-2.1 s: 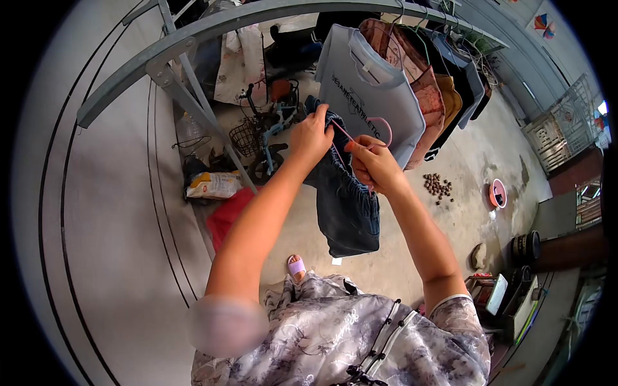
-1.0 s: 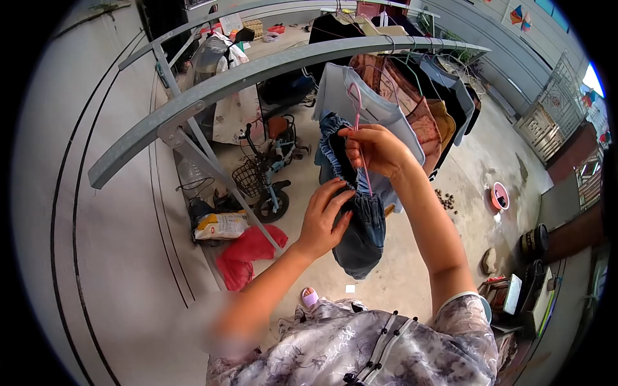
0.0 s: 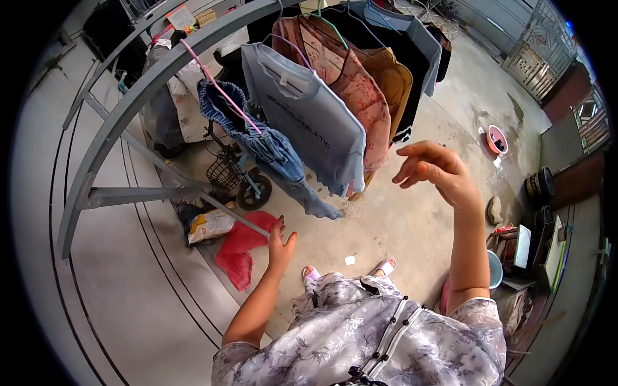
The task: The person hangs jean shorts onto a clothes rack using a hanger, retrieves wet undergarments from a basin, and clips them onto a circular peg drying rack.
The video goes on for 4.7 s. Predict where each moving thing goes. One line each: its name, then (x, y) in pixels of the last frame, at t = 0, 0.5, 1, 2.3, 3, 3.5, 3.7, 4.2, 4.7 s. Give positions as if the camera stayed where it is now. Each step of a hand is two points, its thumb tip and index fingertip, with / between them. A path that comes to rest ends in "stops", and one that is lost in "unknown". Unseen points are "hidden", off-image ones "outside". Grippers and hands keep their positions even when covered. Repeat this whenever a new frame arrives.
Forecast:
leopard-print bra: (497, 145) (497, 145) (497, 145) (497, 145) (491, 141) (501, 133) (512, 124) (532, 109) (534, 105)
black and light-blue underwear bundle: hidden (500, 145) (500, 145) (500, 145) (499, 143) (507, 138) (515, 128) (535, 111) (535, 109)
left hand: (295, 234)/(283, 217) (371, 247)/(365, 248) (449, 161)/(445, 161) (502, 121)/(500, 121) (492, 137)/(488, 134) (501, 129)/(500, 126) (514, 123)/(514, 119) (538, 106)/(536, 104) (533, 100)/(531, 106)
right hand: (420, 163)/(403, 152) (499, 223)/(495, 224) (514, 212)/(515, 213) (518, 151)/(518, 153) (500, 142)/(503, 141) (510, 136)/(512, 137) (516, 126)/(519, 127) (534, 107)/(537, 111) (540, 106)/(541, 102)

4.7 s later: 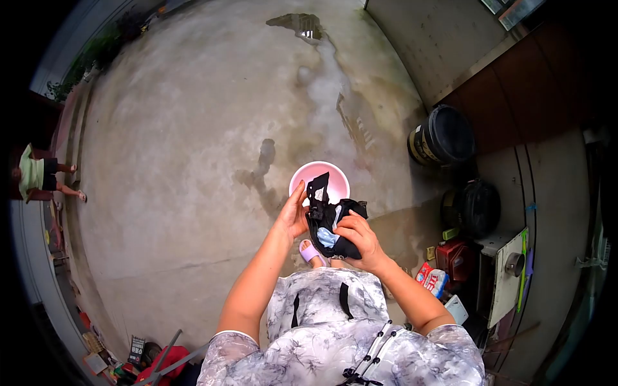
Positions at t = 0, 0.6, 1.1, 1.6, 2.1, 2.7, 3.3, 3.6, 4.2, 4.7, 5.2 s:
leopard-print bra: (322, 207) (337, 258) (356, 231) (355, 235) (359, 247) (356, 244) (354, 263) (374, 258) (390, 268) (403, 256) (458, 202)
black and light-blue underwear bundle: (336, 234) (345, 234) (368, 209) (360, 212) (358, 218) (348, 228) (350, 247) (360, 247) (375, 267) (388, 255) (444, 189)
left hand: (302, 184)/(316, 192) (347, 229)/(360, 232) (330, 204)/(347, 201) (334, 208)/(336, 206) (336, 217)/(353, 218) (314, 217)/(350, 217) (343, 223)/(362, 222) (339, 197)/(371, 206) (403, 212)/(408, 219) (424, 200)/(422, 198) (453, 174)/(447, 170)
right hand: (341, 254)/(338, 231) (356, 264)/(350, 232) (369, 237)/(372, 208) (354, 246)/(374, 207) (375, 233)/(360, 209) (349, 254)/(360, 233) (352, 272)/(371, 243) (378, 272)/(389, 245) (408, 277)/(402, 253) (419, 259)/(421, 238) (471, 188)/(478, 184)

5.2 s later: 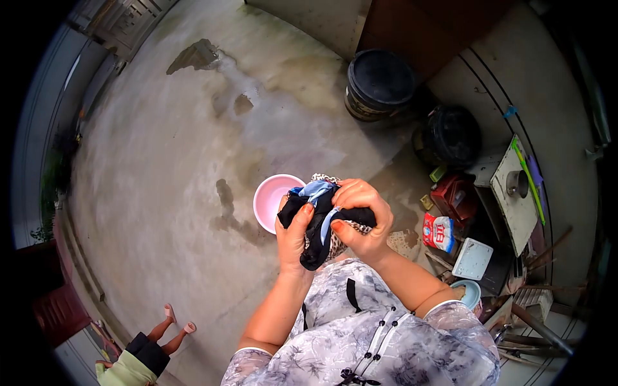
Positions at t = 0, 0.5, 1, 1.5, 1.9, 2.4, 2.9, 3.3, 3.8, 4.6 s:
leopard-print bra: (340, 227) (362, 150) (415, 146) (439, 146) (424, 135) (400, 145) (282, 235) (214, 373) outside outside
black and light-blue underwear bundle: (319, 214) (373, 166) (430, 174) (448, 133) (427, 123) (392, 128) (281, 224) (205, 370) outside outside
left hand: (309, 203)/(306, 194) (369, 166)/(354, 145) (430, 183)/(441, 165) (456, 187)/(459, 179) (440, 176)/(444, 165) (393, 144)/(387, 118) (239, 260)/(231, 234) (215, 374)/(191, 368) outside outside
right hand: (330, 220)/(344, 205) (403, 143)/(396, 150) (426, 127)/(410, 129) (441, 116)/(433, 121) (408, 110)/(407, 119) (386, 122)/(375, 123) (258, 199)/(263, 204) (189, 368)/(191, 366) outside outside

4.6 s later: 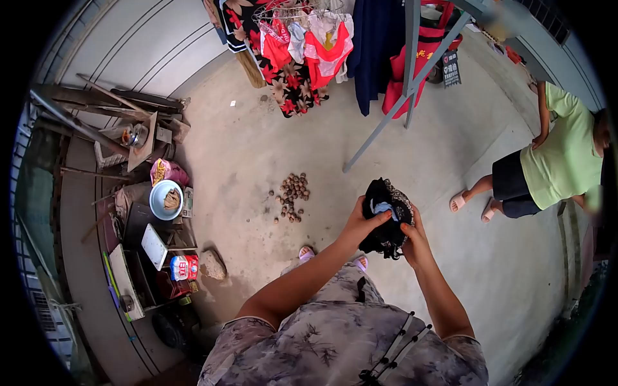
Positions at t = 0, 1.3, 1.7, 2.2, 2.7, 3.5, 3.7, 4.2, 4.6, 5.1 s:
leopard-print bra: (391, 212) (243, 102) (252, 65) (263, 67) (256, 62) (243, 61) (241, 58) (247, 55) (245, 52) (244, 62)
black and light-blue underwear bundle: (381, 212) (176, 149) (209, 108) (239, 89) (226, 62) (218, 76) (214, 72) (229, 72) (225, 64) (223, 71)
left hand: (389, 212)/(379, 195) (164, 152)/(172, 139) (202, 96)/(212, 89) (244, 65)/(257, 63) (237, 48)/(239, 51) (230, 59)/(249, 60) (227, 56)/(246, 56) (237, 56)/(241, 52) (232, 52)/(233, 48) (234, 59)/(239, 54)
right hand: (404, 222)/(406, 201) (262, 92)/(253, 89) (263, 60)/(267, 55) (266, 74)/(269, 52) (260, 61)/(270, 56) (249, 62)/(260, 47) (247, 55)/(258, 45) (252, 55)/(259, 48) (253, 62)/(259, 56) (250, 51)/(255, 51)

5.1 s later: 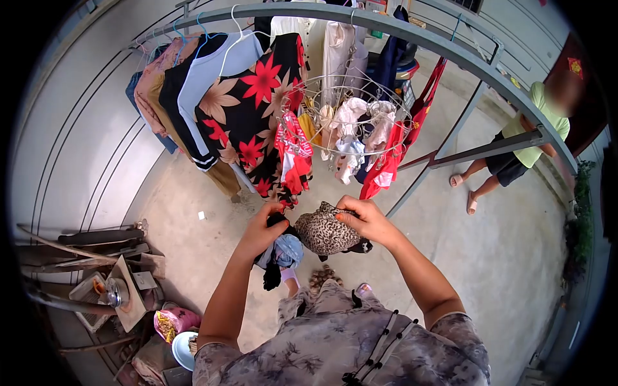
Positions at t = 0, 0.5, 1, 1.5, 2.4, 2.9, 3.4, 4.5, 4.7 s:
leopard-print bra: (324, 233) (357, 241) (348, 215) (347, 223) (343, 224) (362, 232) (377, 227) (367, 221) (365, 216)
black and light-blue underwear bundle: (281, 251) (304, 249) (301, 225) (316, 252) (281, 227) (308, 244) (335, 242) (309, 229) (304, 228)
left hand: (289, 225)/(287, 211) (331, 238)/(337, 228) (323, 206)/(329, 191) (326, 235)/(340, 215) (304, 206)/(310, 200) (329, 226)/(341, 197) (361, 221)/(362, 219) (341, 217)/(349, 205) (338, 215)/(344, 202)
right hand: (337, 219)/(342, 215) (357, 230)/(357, 226) (363, 235)/(357, 220) (355, 210)/(363, 203) (376, 226)/(378, 231) (357, 220)/(357, 214) (369, 210)/(375, 204) (376, 171)/(363, 178) (374, 169)/(363, 176)

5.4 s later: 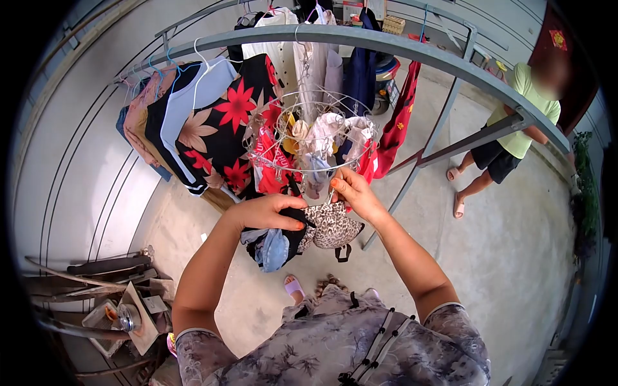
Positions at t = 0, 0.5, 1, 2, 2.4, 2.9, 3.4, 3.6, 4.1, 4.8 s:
leopard-print bra: (331, 227) (329, 227) (336, 223) (327, 217) (317, 226) (330, 233) (321, 226) (323, 225) (327, 222) (354, 197)
black and light-blue underwear bundle: (273, 243) (270, 242) (275, 248) (298, 247) (288, 248) (295, 252) (281, 242) (283, 241) (284, 234) (276, 241)
circular peg drying rack: (311, 131) (315, 133) (322, 136) (298, 130) (303, 133) (307, 134) (297, 132) (297, 131) (311, 130) (309, 127)
left hand: (300, 230)/(308, 218) (296, 227)/(306, 214) (293, 219)/(302, 201) (319, 210)/(320, 213) (298, 218)/(302, 216) (309, 222)/(311, 222) (302, 210)/(303, 211) (304, 207)/(303, 211) (307, 201)/(307, 205) (274, 203)/(284, 199)
right hand: (331, 179)/(334, 188) (326, 188)/(332, 194) (351, 189)/(359, 189) (314, 194)/(321, 196) (308, 194)/(310, 193) (309, 189)/(311, 193) (315, 186)/(321, 192) (318, 184)/(323, 190) (317, 194)/(324, 198) (361, 180)/(366, 179)

